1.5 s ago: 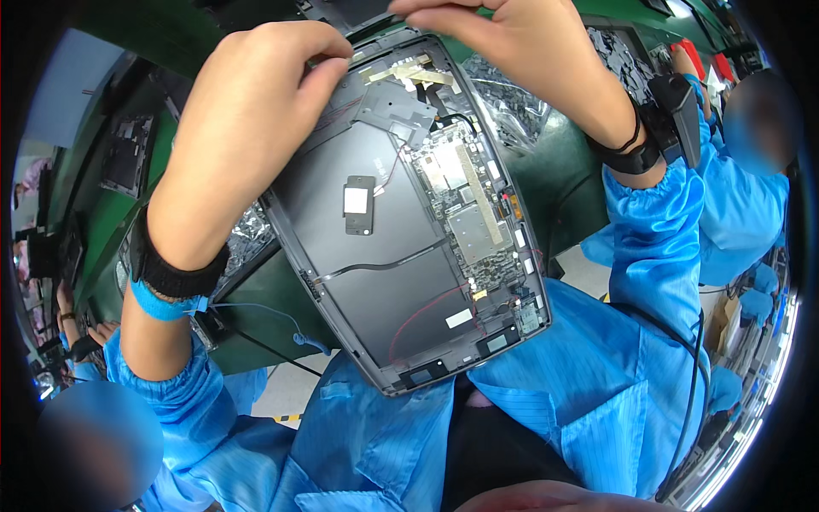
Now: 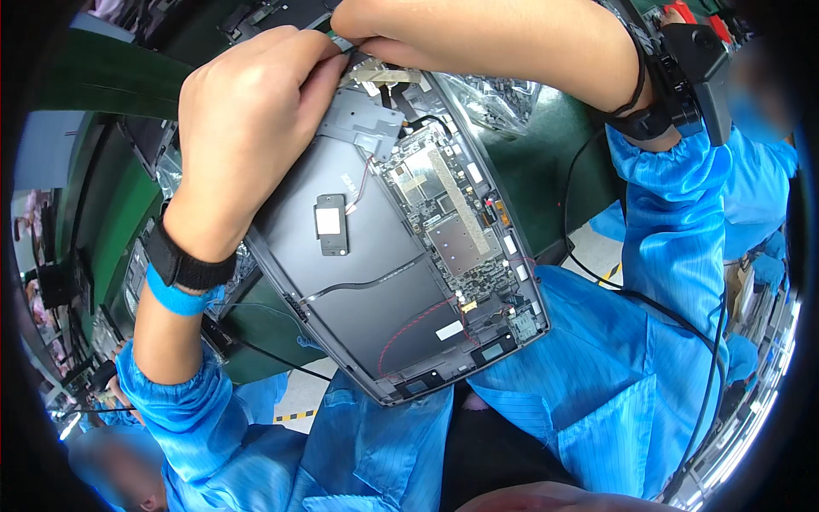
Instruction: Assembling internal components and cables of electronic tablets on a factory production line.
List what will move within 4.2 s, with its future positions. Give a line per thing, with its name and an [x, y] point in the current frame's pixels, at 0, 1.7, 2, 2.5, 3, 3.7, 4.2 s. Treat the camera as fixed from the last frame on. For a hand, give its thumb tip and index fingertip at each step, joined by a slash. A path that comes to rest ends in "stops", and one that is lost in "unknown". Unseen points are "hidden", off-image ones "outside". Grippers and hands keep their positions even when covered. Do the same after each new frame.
open tablet chassis: [399, 230] [410, 210] [417, 205] [419, 197] [416, 210] [364, 265] outside
open tablet chassis: hidden hidden hidden hidden hidden [155, 128] [189, 97]
grey metal cover plate: [362, 124] [389, 53] [388, 51] [387, 52] [396, 56] [392, 32] hidden
left hand: [333, 61]/[323, 58] [346, 54]/[325, 58] [344, 52]/[323, 56] [339, 60]/[319, 64] [337, 65]/[324, 67] [332, 328]/[295, 259] [216, 114]/[204, 112]
right hand: [402, 38]/[401, 28] [448, 102]/[446, 83] [444, 105]/[451, 91] [450, 108]/[460, 97] [455, 135]/[446, 116] [523, 245]/[501, 141] outside

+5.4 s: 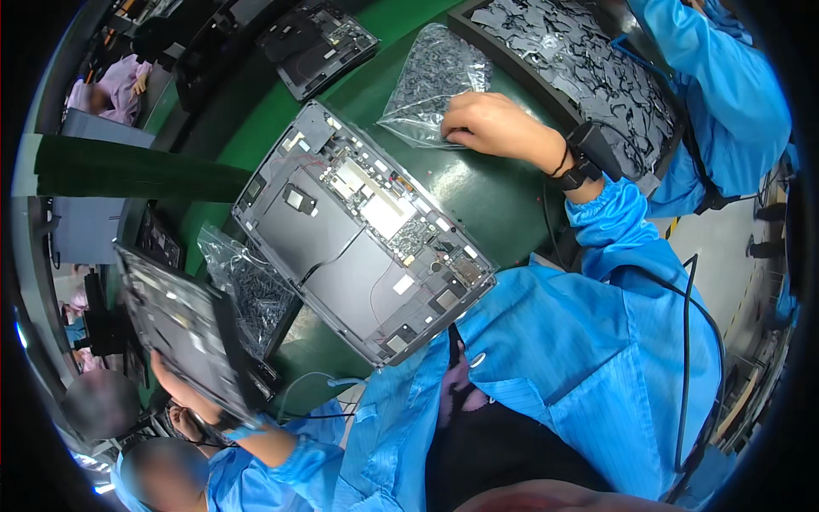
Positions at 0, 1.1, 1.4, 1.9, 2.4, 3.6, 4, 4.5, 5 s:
open tablet chassis: [186, 330] [374, 249] [373, 258] [373, 258] [373, 258] [382, 248] [365, 260] [365, 260] [384, 247]
thin black plastic strip: hidden hidden hidden hidden hidden [298, 246] [290, 242] [278, 198] [287, 156]
left hand: [156, 347]/[166, 328] [324, 174]/[309, 140] [312, 174]/[304, 141] [262, 288]/[253, 271] [291, 279]/[287, 276] [299, 261]/[282, 247] [287, 261]/[261, 240] [270, 233]/[261, 209] [273, 147]/[271, 126]
right hand: [456, 136]/[454, 132] [448, 140]/[448, 133] [441, 146]/[441, 139] [431, 135]/[435, 134] [376, 74]/[371, 72] [345, 111]/[331, 102] [322, 114]/[280, 106] [286, 197]/[288, 188] [321, 106]/[316, 105]

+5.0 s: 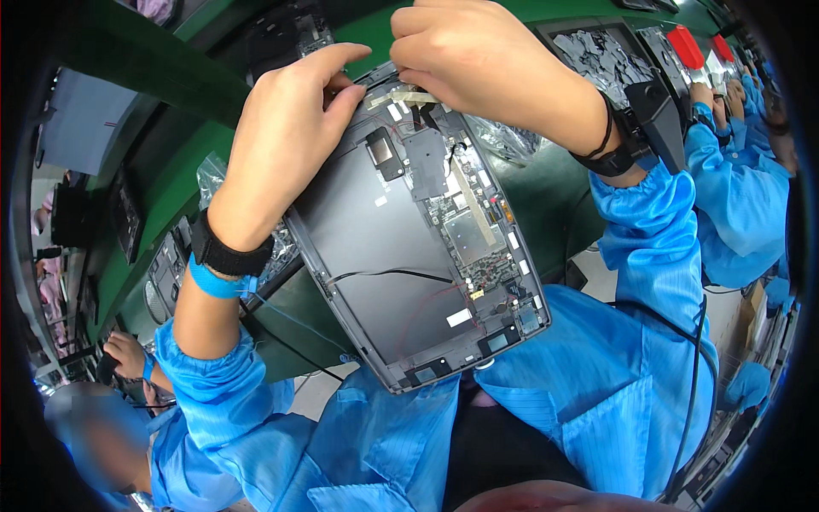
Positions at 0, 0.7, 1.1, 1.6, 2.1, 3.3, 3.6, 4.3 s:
grey metal cover plate: [427, 161] [427, 161] [427, 161] [415, 150] [411, 116] [410, 99] stops
thin black plastic strip: [381, 99] [392, 65] [387, 71] hidden hidden hidden hidden hidden
left hand: [351, 88]/[354, 66] [375, 78]/[378, 69] [380, 85]/[361, 88] [384, 83]/[364, 89] [378, 86]/[364, 88] [390, 131]/[385, 110] [377, 131]/[370, 122] [355, 177]/[347, 170]
right hand: [419, 69]/[417, 64] [419, 58]/[421, 52] [425, 77]/[430, 70] [463, 160]/[437, 128] [463, 148]/[451, 124] [451, 115]/[442, 103] [436, 105]/[425, 94] [452, 114]/[434, 109]

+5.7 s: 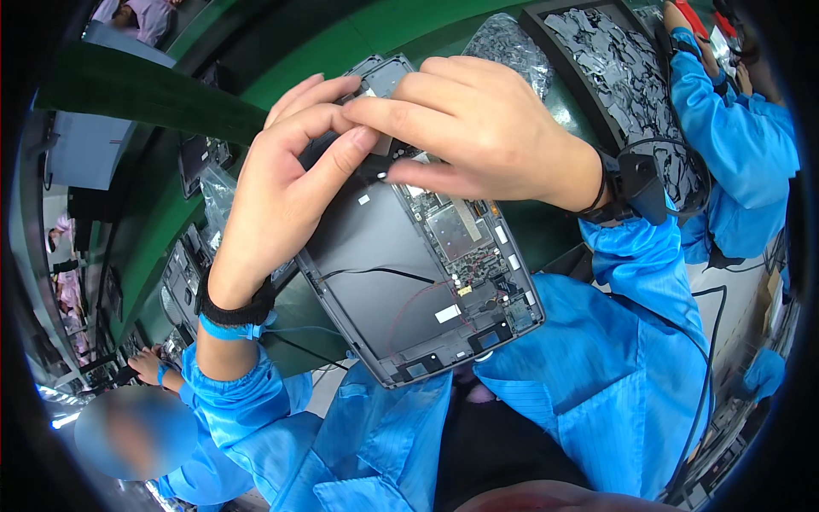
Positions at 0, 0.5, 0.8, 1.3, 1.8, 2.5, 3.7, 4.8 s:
open tablet chassis: [412, 233] [404, 227] [399, 223] [388, 232] [390, 231] [388, 235] [402, 225] hidden
grey metal cover plate: [388, 77] [388, 77] [388, 77] [396, 94] [399, 90] [401, 85] [412, 83] hidden
small black speaker module: [375, 143] [409, 75] [404, 70] [406, 189] [406, 189] [406, 189] [406, 189] hidden
left hand: [370, 139]/[364, 136] [348, 180]/[348, 139] [328, 182]/[326, 137] [335, 196]/[325, 153] [335, 200]/[327, 156] [337, 199]/[327, 159] [360, 298]/[316, 247] [185, 400]/[130, 320]
right hand: [401, 165]/[371, 122] [414, 98]/[417, 71] [411, 90]/[414, 64] [419, 106]/[402, 82] [430, 98]/[399, 78] [435, 86]/[389, 70] [520, 194]/[499, 126] unknown

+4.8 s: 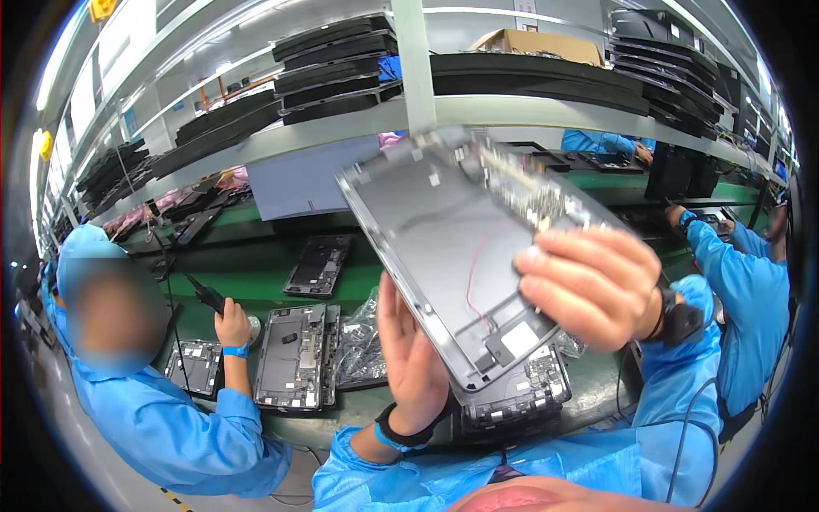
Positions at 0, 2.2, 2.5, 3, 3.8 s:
open tablet chassis: hidden [566, 259] [547, 244] [530, 319] [498, 368]
left hand: [403, 326]/[392, 277] [412, 352]/[416, 343] [461, 321]/[468, 308] [450, 280]/[465, 282] [422, 348]/[414, 329]
right hand: [540, 291]/[536, 280] [589, 252]/[595, 255] [584, 232]/[584, 238] [613, 347]/[569, 328] [558, 350]/[558, 345]

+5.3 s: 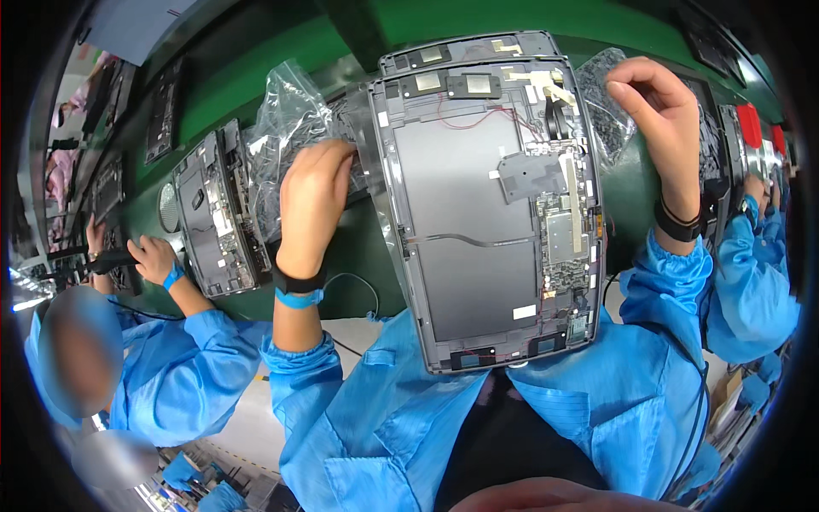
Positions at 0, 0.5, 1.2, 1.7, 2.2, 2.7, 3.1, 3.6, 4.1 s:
open tablet chassis: [489, 218] [489, 218] [490, 212] [509, 218] [509, 218] [491, 219] [494, 224] [500, 221] [501, 218]
thin black plastic strip: hidden hidden [380, 166] [498, 101] [628, 32] [530, 60] [530, 68] [540, 63] [551, 64]
left hand: [341, 160]/[341, 149] [338, 143]/[334, 136] [348, 148]/[353, 132] [480, 105]/[460, 42] [461, 126]/[464, 110] [504, 58]/[502, 45] [515, 68]/[517, 58] [526, 63]/[522, 54] [522, 63]/[520, 48]
right hand: [614, 86]/[610, 76] [566, 73]/[564, 62] [563, 71]/[551, 46] [545, 94]/[533, 66] [626, 46]/[600, 23] [556, 70]/[561, 59] [555, 81]/[550, 70] [565, 63]/[566, 55] [592, 72]/[583, 61]

